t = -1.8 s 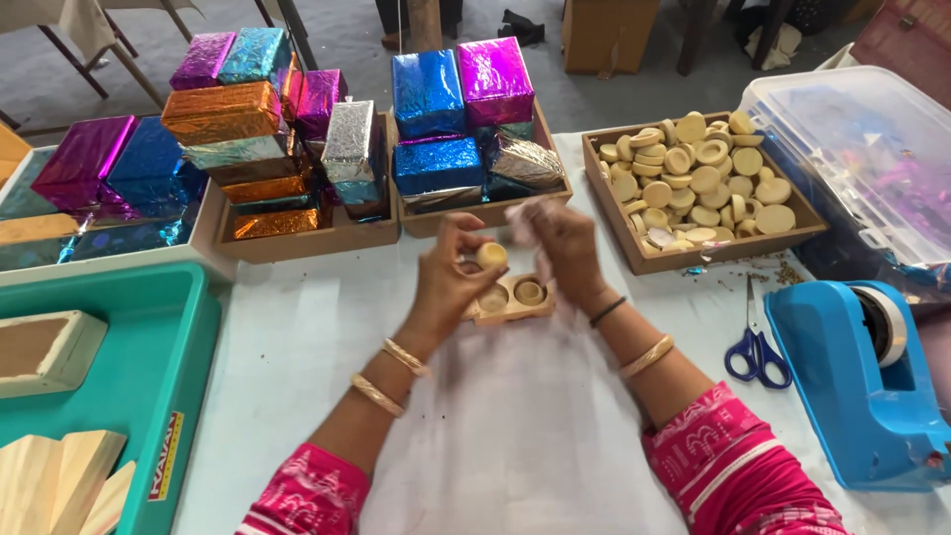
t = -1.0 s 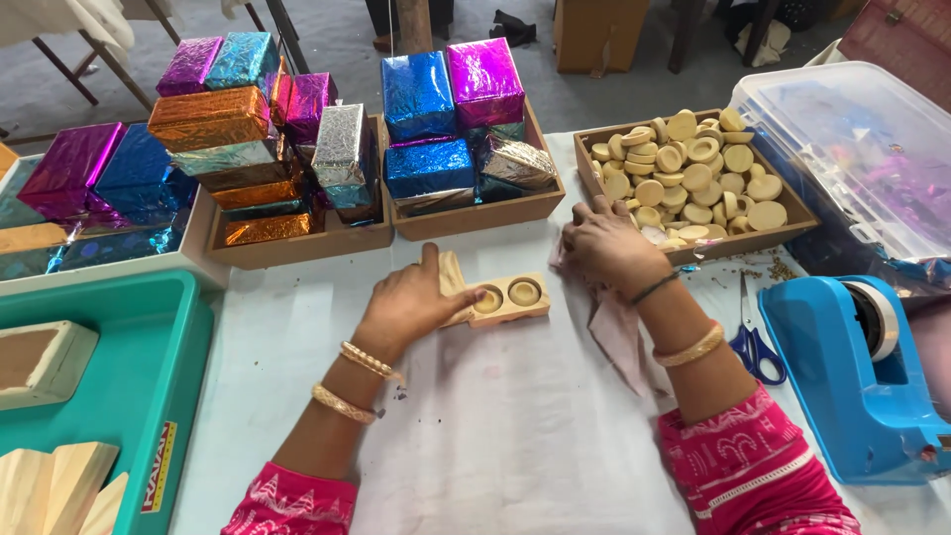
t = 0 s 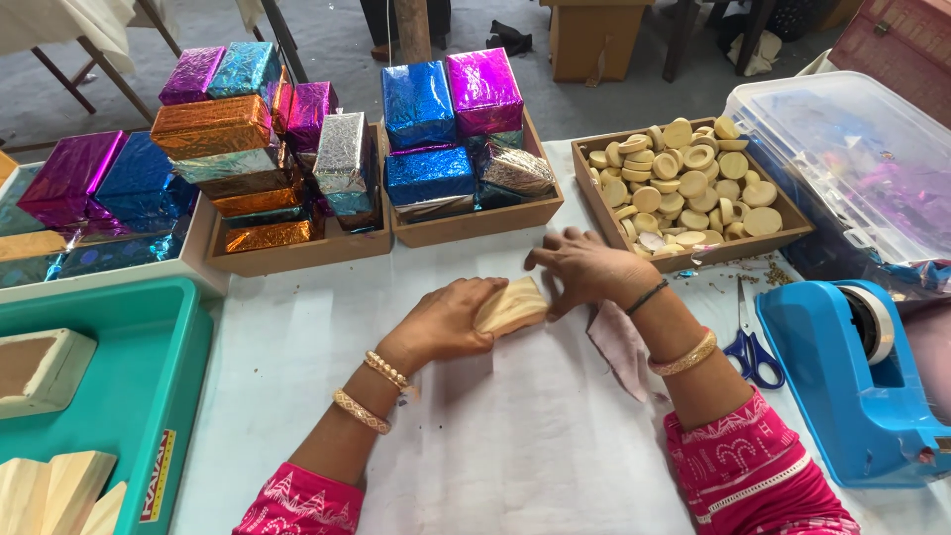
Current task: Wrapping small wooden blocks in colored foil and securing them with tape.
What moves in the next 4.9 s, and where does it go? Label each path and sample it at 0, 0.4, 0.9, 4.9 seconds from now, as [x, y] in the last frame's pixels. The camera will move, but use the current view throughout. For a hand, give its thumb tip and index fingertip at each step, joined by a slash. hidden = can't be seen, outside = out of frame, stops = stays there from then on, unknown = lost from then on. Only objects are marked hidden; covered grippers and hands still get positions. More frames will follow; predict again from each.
wooden block with two round holes: [514, 317] [492, 301] [479, 294] hidden
flat wooden lid: [510, 303] [489, 287] [476, 278] hidden
pale pink cloth: [618, 342] [630, 346] [618, 373] hidden
left hand: [489, 337]/[503, 281] [468, 318]/[483, 253] [458, 294]/[470, 258] outside
right hand: [549, 325]/[525, 269] [607, 290]/[587, 280] [505, 278]/[524, 265] unknown

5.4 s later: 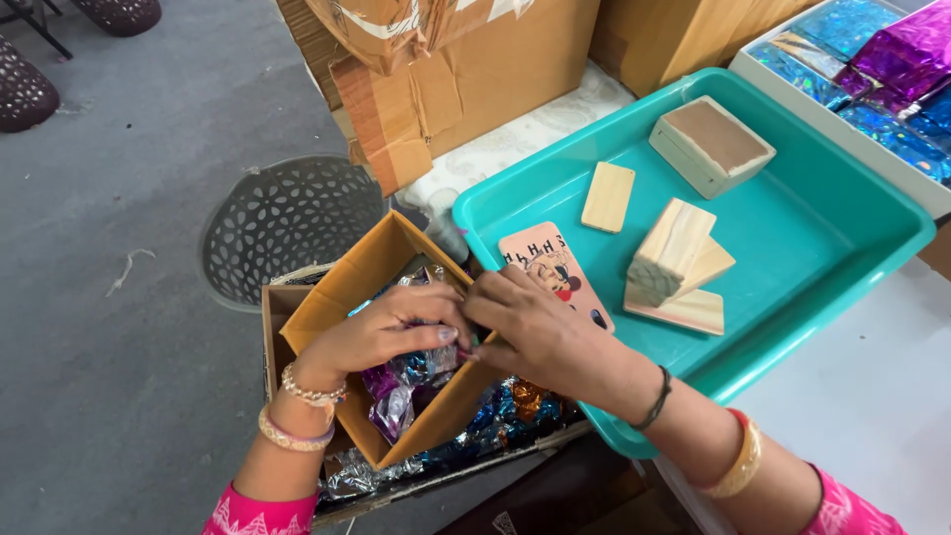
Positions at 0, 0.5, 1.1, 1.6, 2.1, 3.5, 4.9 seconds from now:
blue and silver foil piece: hidden [475, 357] [589, 268] [592, 285] [536, 395] [503, 462] hidden
crumpled silver, orange and blue foil: hidden hidden [433, 319] [433, 319] [433, 319] [449, 361] [636, 457]
left hand: [450, 336]/[458, 338] [439, 316]/[434, 301] [443, 293]/[435, 294] [385, 246]/[403, 280] [358, 243]/[392, 283] [419, 326]/[423, 309] [559, 429]/[568, 379]
right hand: [480, 356]/[468, 315] [539, 387]/[534, 372] [647, 255]/[654, 243] [658, 298]/[640, 280] [569, 466]/[559, 450] [472, 402]/[477, 348] [626, 412]/[611, 398]

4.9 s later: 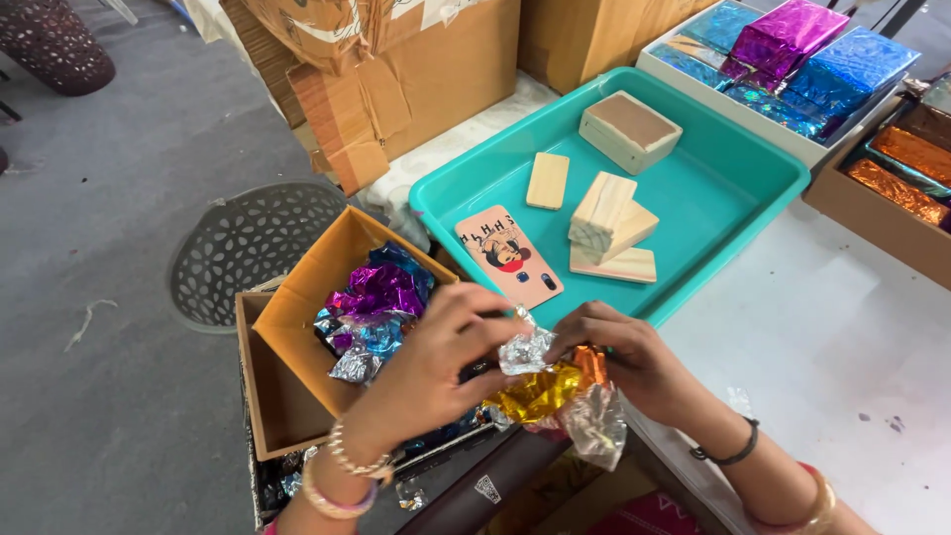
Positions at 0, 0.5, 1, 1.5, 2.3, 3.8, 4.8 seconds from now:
crumpled silver, orange and blue foil: [582, 394] [605, 369] [659, 343] [742, 360] [914, 333] [717, 329] [757, 355]
gold foil sheet with silver back: [535, 394] [510, 349] [618, 334] [789, 324] [890, 353] outside outside
left hand: [512, 373]/[514, 327] [455, 313]/[445, 316] [529, 302]/[523, 293] [633, 306]/[622, 286] [657, 337]/[688, 333] [705, 361]/[700, 309] [712, 389]/[762, 356]
right hand: [574, 362]/[559, 351] [616, 328]/[589, 316] [683, 314]/[666, 286] [767, 335]/[746, 323] [924, 306]/[936, 288] [765, 414]/[753, 362] [813, 367]/[813, 358]

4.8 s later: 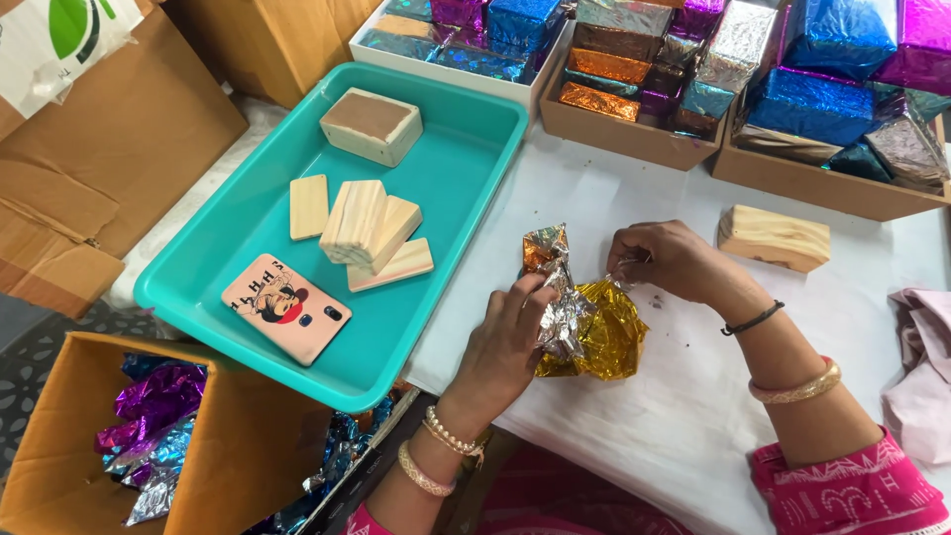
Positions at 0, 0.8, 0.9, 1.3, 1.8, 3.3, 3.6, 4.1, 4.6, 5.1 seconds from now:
crumpled silver, orange and blue foil: [554, 293] [527, 291] [517, 292] [515, 290] [555, 280] [543, 305] [541, 297] [541, 289] [535, 278] [517, 289]
left hand: [534, 337]/[554, 294] [515, 320]/[506, 278] [505, 305]/[497, 279] [460, 290]/[479, 268] [532, 328]/[535, 280] [503, 307]/[485, 288] [481, 294]/[471, 272] [498, 282]/[481, 276] [460, 282]/[455, 270] [453, 254]/[451, 259]
right hand: [616, 275]/[615, 266] [542, 296]/[537, 272] [535, 310]/[536, 280] [545, 297]/[545, 286] [584, 255]/[569, 245] [592, 295]/[543, 249] [629, 311]/[552, 235] [568, 275]/[555, 269] [583, 258]/[567, 259] [561, 275]/[567, 288]

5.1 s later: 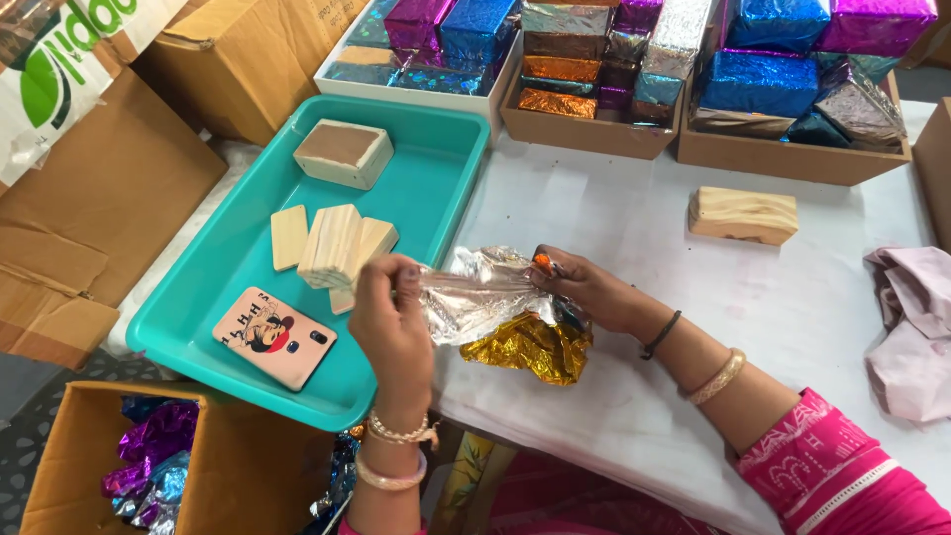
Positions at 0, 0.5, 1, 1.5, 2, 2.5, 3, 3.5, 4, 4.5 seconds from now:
crumpled silver, orange and blue foil: [487, 294] [499, 271] [532, 278] [512, 303] [340, 452] hidden hidden hidden hidden hidden
gold foil sheet with silver back: [530, 345] [530, 345] [530, 345] [530, 345] [437, 358] [441, 364] [460, 367] [474, 370] [489, 360] [527, 352]
left hand: [415, 266]/[415, 272] [471, 288]/[446, 247] [550, 316]/[535, 258] [487, 364]/[486, 347] [308, 473]/[323, 454] [364, 437]/[367, 425] [379, 433]/[386, 420] [365, 432]/[373, 423] [380, 458]/[377, 449] [367, 443]/[373, 428]
right hand: [533, 276]/[541, 288] [543, 264]/[522, 260] [545, 277]/[520, 257] [553, 271]/[519, 264] [547, 281]/[522, 271] [538, 285]/[514, 276] [539, 290]/[516, 281] [539, 291]/[517, 282] [543, 293]/[522, 286] [538, 299]/[521, 290]

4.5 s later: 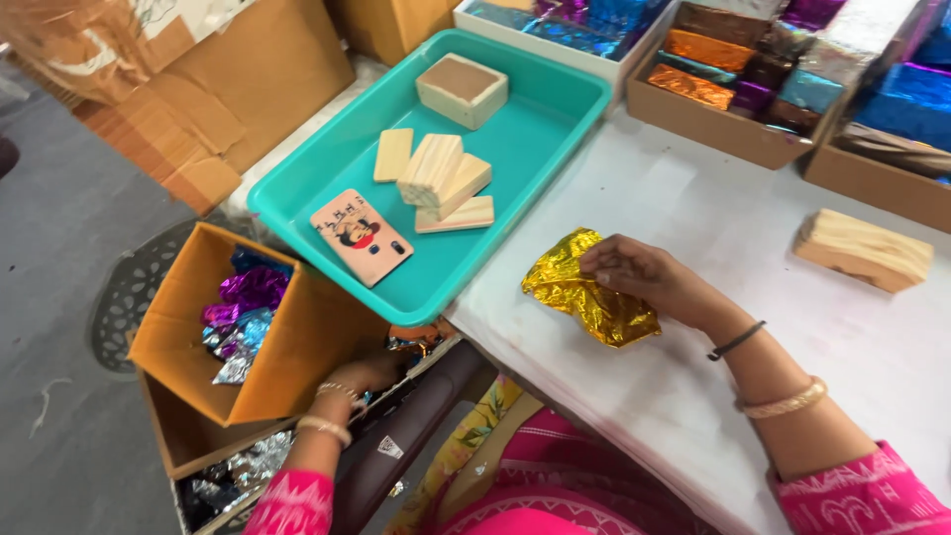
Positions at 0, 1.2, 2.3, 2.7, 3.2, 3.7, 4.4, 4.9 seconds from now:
gold foil sheet with silver back: [591, 288] [838, 271] [847, 282] [821, 279] [829, 316] stops
left hand: [401, 377]/[408, 366] [819, 284]/[847, 265] [807, 279]/[824, 242] [804, 243]/[802, 234] [819, 300]/[851, 273] [847, 291]/[844, 278] [831, 272]/[833, 267] [832, 280]/[846, 253]
right hand: [600, 277]/[585, 266] [875, 294]/[877, 276] [920, 311]/[920, 291] [884, 303]/[904, 265] [889, 289]/[899, 286] [896, 287]/[897, 289] [856, 289]/[853, 285] [852, 298]/[853, 297]

